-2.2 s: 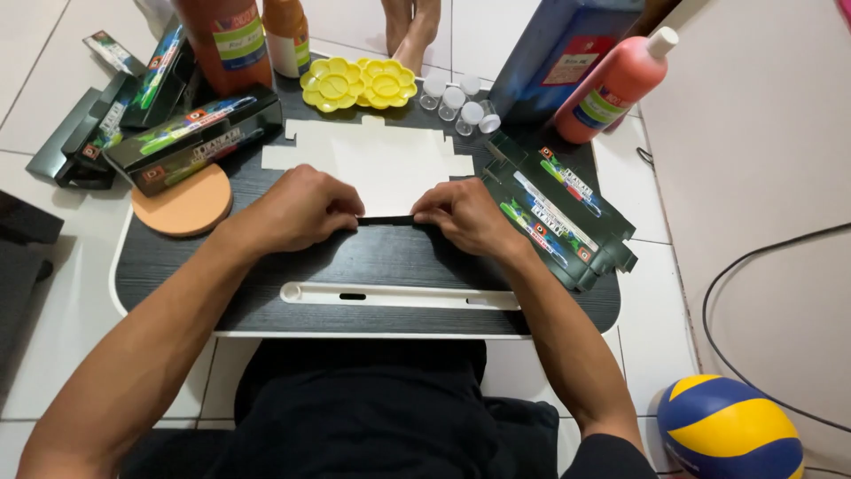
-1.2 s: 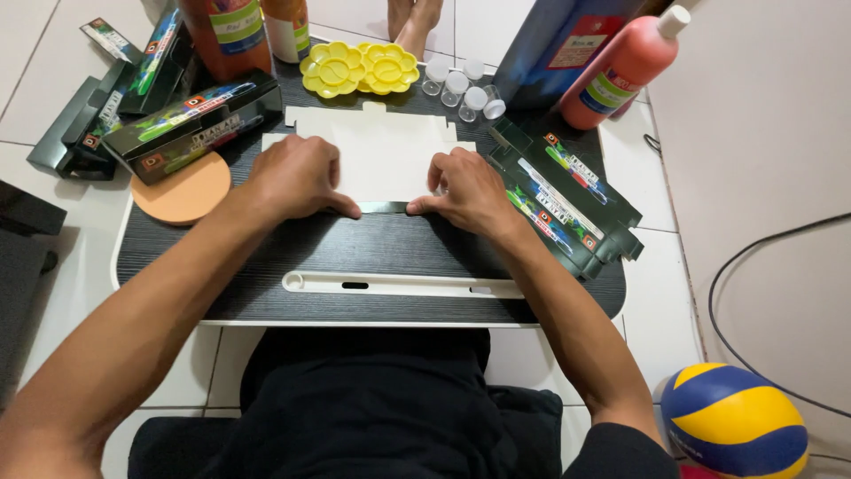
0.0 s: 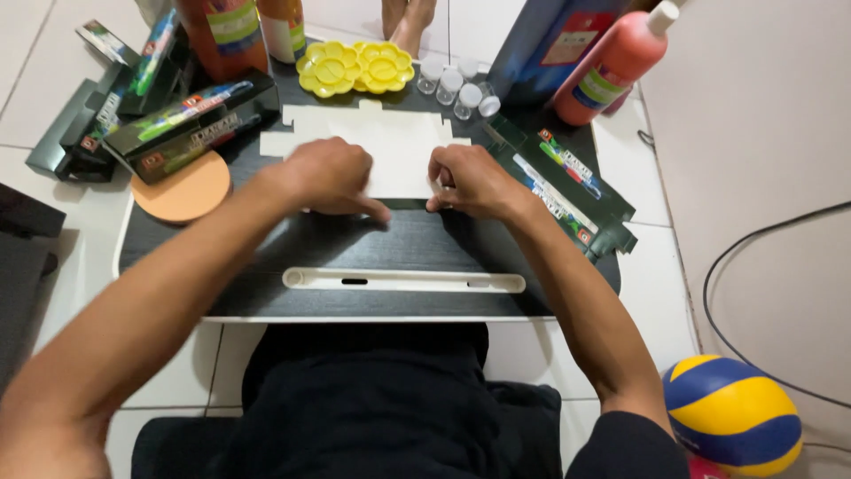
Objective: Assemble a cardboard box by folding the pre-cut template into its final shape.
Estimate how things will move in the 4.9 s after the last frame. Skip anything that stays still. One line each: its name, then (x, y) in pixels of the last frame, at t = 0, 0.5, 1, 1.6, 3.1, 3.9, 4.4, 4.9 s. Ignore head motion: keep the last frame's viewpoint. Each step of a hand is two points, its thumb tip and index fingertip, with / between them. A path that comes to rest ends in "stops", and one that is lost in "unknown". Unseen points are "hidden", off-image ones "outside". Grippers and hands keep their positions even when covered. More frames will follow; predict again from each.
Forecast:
left hand: (390, 222)/(353, 198) (363, 221)/(344, 179) (340, 220)/(323, 180) (371, 221)/(366, 198) (324, 211)/(323, 170) (346, 216)/(332, 165) (364, 217)/(354, 175) (375, 186)/(368, 145)
right hand: (429, 210)/(432, 179) (417, 211)/(435, 178) (429, 210)/(433, 178) (414, 205)/(418, 188) (407, 203)/(414, 163) (426, 207)/(429, 158) (422, 190)/(434, 171) (416, 169)/(425, 113)

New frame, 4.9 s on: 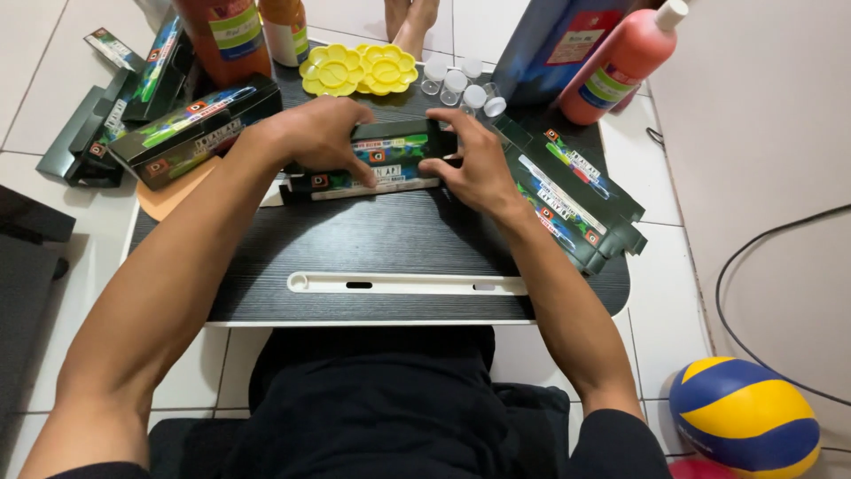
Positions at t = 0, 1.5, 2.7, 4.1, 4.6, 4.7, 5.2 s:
white and dark green cardboard box template: (372, 160) (374, 155) (397, 157) (373, 149) (363, 140) stops
left hand: (376, 183)/(368, 142) (351, 183)/(326, 165) (362, 219)/(383, 179) (360, 175)/(357, 152) (370, 182)/(370, 178) (374, 193)/(367, 172) (353, 207)/(333, 178)
right hand: (417, 166)/(425, 110) (431, 182)/(433, 182) (425, 125)/(436, 117) (394, 161)/(394, 143) (395, 182)/(380, 177) (400, 193)/(387, 177) (411, 191)/(417, 175)

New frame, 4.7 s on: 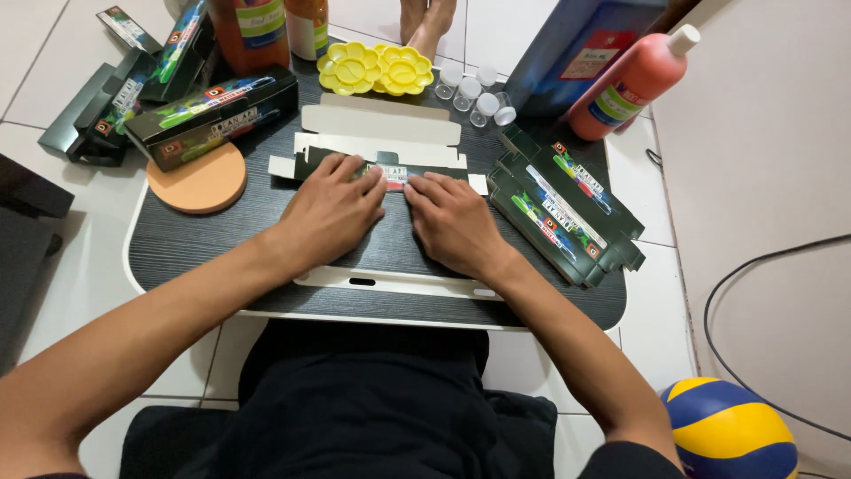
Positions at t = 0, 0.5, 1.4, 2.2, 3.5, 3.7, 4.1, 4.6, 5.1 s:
white and dark green cardboard box template: (380, 146) (383, 146) (383, 152) (377, 153) (407, 184) (404, 204) (406, 176) (419, 185) (422, 188)
left hand: (388, 206)/(382, 184) (367, 220)/(349, 189) (355, 219)/(322, 201) (397, 193)/(391, 187) (367, 143)/(354, 95) (370, 139)/(360, 109) (358, 112)/(351, 81) (344, 105)/(348, 131) (366, 111)/(363, 123)
right hand: (414, 209)/(402, 192) (425, 207)/(432, 191) (443, 206)/(447, 198) (424, 181)/(425, 179) (459, 149)/(459, 152) (442, 161)/(448, 159) (438, 175)/(441, 134) (449, 180)/(450, 150) (450, 181)/(450, 147)

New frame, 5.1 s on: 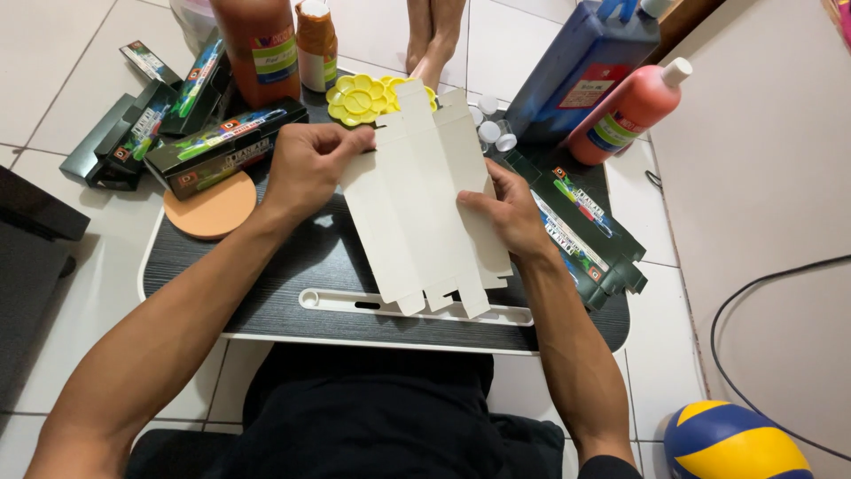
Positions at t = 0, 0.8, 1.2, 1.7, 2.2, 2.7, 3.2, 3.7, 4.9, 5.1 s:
white and dark green cardboard box template: (425, 204) (424, 208) (423, 215) (418, 221) (421, 222) (414, 222) (410, 219) (411, 230) (417, 246) (411, 248)
left hand: (372, 132)/(370, 142) (373, 151)/(366, 130) (379, 165)/(375, 133) (392, 163)/(385, 147) (385, 165)/(376, 172) (400, 199)/(378, 140) (364, 154)/(373, 123) (382, 158)/(377, 130) (423, 174)/(415, 166) (409, 178)/(407, 181)
right hand: (453, 196)/(452, 165) (448, 203)/(445, 170) (446, 204)/(441, 178) (443, 207)/(436, 181) (441, 206)/(435, 176) (436, 205)/(431, 181) (439, 206)/(433, 185) (437, 205)/(433, 193) (438, 151)/(436, 157) (433, 151)/(434, 157)

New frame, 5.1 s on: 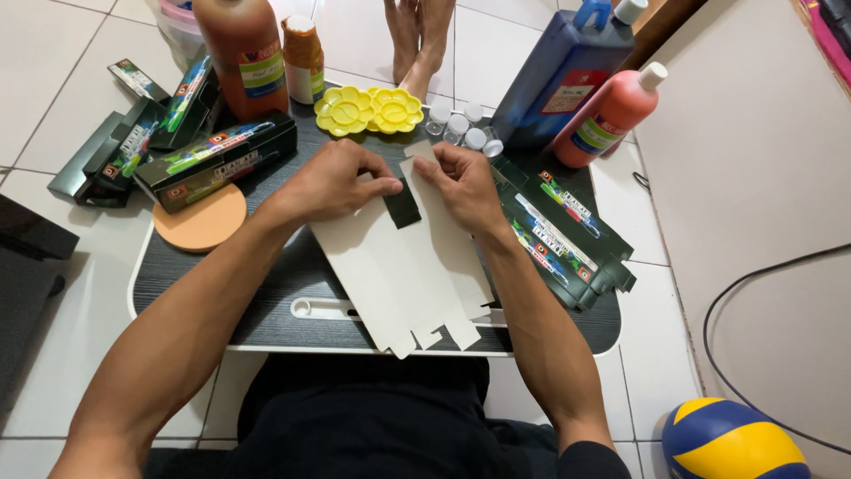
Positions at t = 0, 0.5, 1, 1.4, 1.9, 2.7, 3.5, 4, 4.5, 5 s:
white and dark green cardboard box template: (402, 255) (400, 255) (409, 248) (398, 253) (399, 268) (393, 251) (399, 256) (394, 254) (395, 261) (383, 195)
left hand: (397, 186)/(395, 189) (400, 177)/(394, 187) (424, 215)/(413, 148) (383, 144)/(392, 130) (387, 149)/(388, 152) (377, 144)/(380, 139) (395, 161)/(398, 154) (398, 177)/(399, 158) (401, 160)/(406, 159) (356, 132)/(351, 118)
right hand: (420, 159)/(422, 165) (423, 157)/(422, 164) (430, 154)/(431, 159) (408, 172)/(412, 161) (405, 184)/(403, 172) (405, 184)/(407, 168) (413, 176)/(413, 164) (422, 173)/(413, 152) (406, 180)/(404, 170) (466, 156)/(475, 146)

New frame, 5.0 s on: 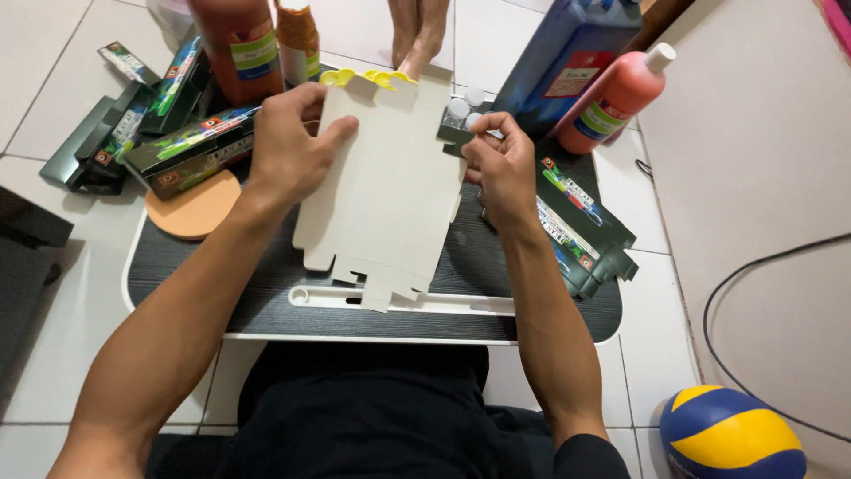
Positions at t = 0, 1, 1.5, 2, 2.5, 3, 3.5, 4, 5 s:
white and dark green cardboard box template: (383, 186) (393, 165) (384, 245) (390, 246) (386, 253) (390, 267) (399, 261) (412, 259) (410, 263)
left hand: (354, 120)/(349, 105) (342, 126)/(344, 110) (375, 155)/(379, 147) (402, 160)/(398, 159) (385, 184)/(380, 178) (400, 181)/(390, 177) (382, 187)/(379, 167) (398, 188)/(395, 173) (381, 202)/(373, 201)
right hand: (468, 146)/(477, 135) (538, 103)/(501, 97) (417, 210)/(405, 196) (415, 204)/(413, 192) (413, 210)/(409, 205) (404, 203)/(407, 202) (410, 171)/(409, 166) (424, 166)/(423, 164) (417, 173)/(414, 170)

